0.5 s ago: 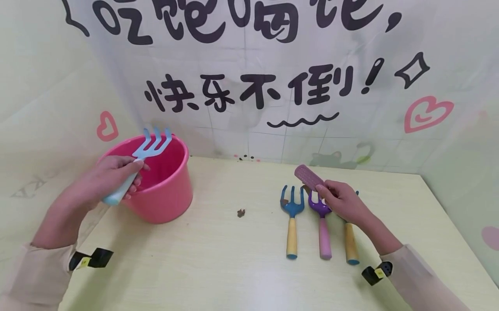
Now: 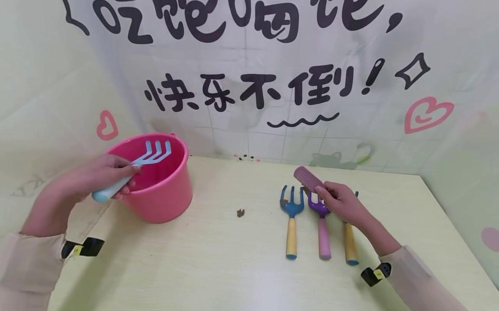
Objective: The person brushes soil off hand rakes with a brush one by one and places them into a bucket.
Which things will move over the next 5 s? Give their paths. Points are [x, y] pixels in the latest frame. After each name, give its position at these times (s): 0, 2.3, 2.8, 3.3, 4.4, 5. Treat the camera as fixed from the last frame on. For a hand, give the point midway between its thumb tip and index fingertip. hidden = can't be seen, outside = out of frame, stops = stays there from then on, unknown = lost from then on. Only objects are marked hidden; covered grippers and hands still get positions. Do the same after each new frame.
light blue hand rake: [133, 168] hidden hidden hidden [143, 188] [143, 188]

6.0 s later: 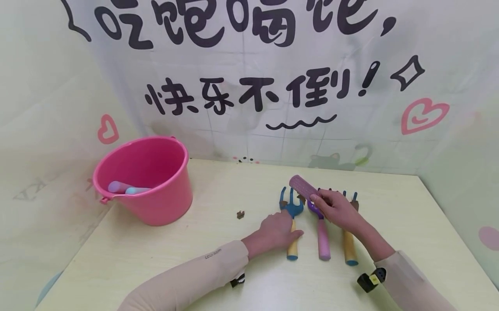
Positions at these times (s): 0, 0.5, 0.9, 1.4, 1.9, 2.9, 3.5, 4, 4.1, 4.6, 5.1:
mauve cleaning brush: [312, 194] [312, 194] [312, 194] [306, 193] [297, 192] [294, 193] [291, 189] [287, 194] [287, 195] [286, 199] [292, 190]
blue hand rake with wooden handle: [292, 222] [291, 222] [287, 219] [278, 211] [278, 213] [275, 214] stops
left hand: [288, 231] [286, 232] [281, 228] [275, 218] [277, 218] [274, 220] stops
right hand: [306, 203] [307, 203] [307, 203] [302, 204] [293, 200] [290, 199] [287, 197] [284, 203] [284, 204] [283, 206] [286, 197]

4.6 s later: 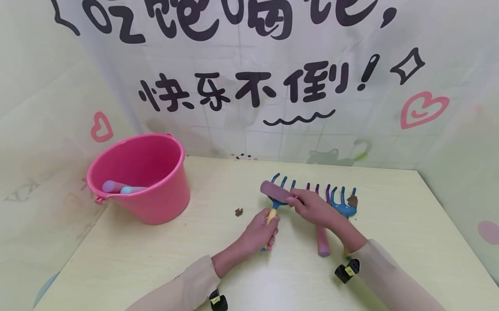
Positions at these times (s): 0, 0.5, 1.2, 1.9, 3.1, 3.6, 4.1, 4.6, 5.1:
mauve cleaning brush: [285, 196] [290, 187] [287, 188] [282, 191] [289, 176] [297, 175] [306, 176] [311, 177] [312, 177]
blue hand rake with wooden handle: [273, 213] [272, 213] [272, 208] [269, 208] [269, 209] [263, 206] [253, 204] [246, 201] [228, 187]
left hand: [273, 218] [271, 220] [272, 214] [269, 214] [268, 216] [263, 213] [253, 210] [246, 207] [227, 196]
right hand: [282, 203] [284, 195] [283, 195] [279, 197] [283, 182] [291, 182] [300, 184] [305, 187] [307, 187]

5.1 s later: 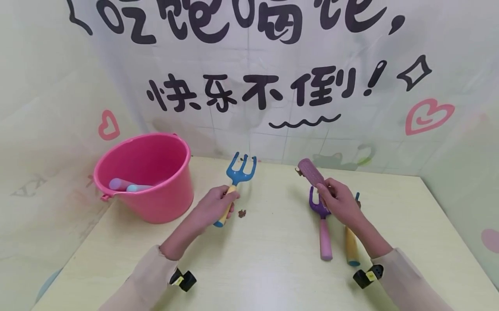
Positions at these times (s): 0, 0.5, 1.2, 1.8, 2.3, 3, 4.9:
blue hand rake with wooden handle: [233, 187] [223, 181] [202, 171] [186, 160] [154, 154] [141, 161] hidden
left hand: [233, 196] [222, 190] [203, 181] [186, 171] [154, 166] [134, 176] unknown
right hand: [311, 190] [312, 191] [311, 193] [311, 194] [313, 194] [313, 196] [313, 200]

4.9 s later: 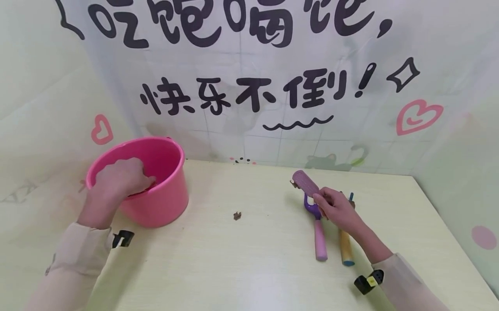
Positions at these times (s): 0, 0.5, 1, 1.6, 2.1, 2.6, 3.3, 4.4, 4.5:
mauve cleaning brush: [313, 190] [318, 188] [318, 186] [318, 183] [323, 182] stops
purple hand rake with pink handle: [317, 223] [317, 223] [317, 223] [317, 223] [317, 223] [317, 223] [316, 223] [291, 204] [286, 200]
right hand: [307, 200] [312, 198] [312, 196] [313, 194] [317, 193] stops

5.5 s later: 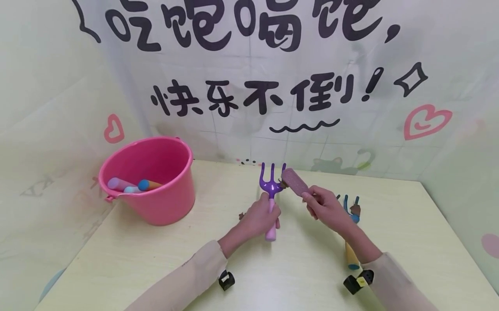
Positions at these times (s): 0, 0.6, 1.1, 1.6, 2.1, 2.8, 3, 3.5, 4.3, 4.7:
mauve cleaning brush: [302, 188] [297, 192] [299, 195] [299, 195] [300, 192] [316, 180] [317, 180] [325, 182] [329, 187] [329, 187]
purple hand rake with pink handle: [271, 201] [273, 200] [274, 199] [273, 199] [273, 199] [271, 200] [270, 199] [256, 198] [242, 201] [235, 197]
left hand: [269, 205] [270, 206] [271, 205] [270, 206] [271, 204] [271, 204] [269, 204] [256, 202] [241, 204] [232, 203]
right hand: [296, 199] [292, 202] [293, 207] [293, 205] [296, 201] [308, 193] [308, 192] [313, 193] [318, 199] [320, 199]

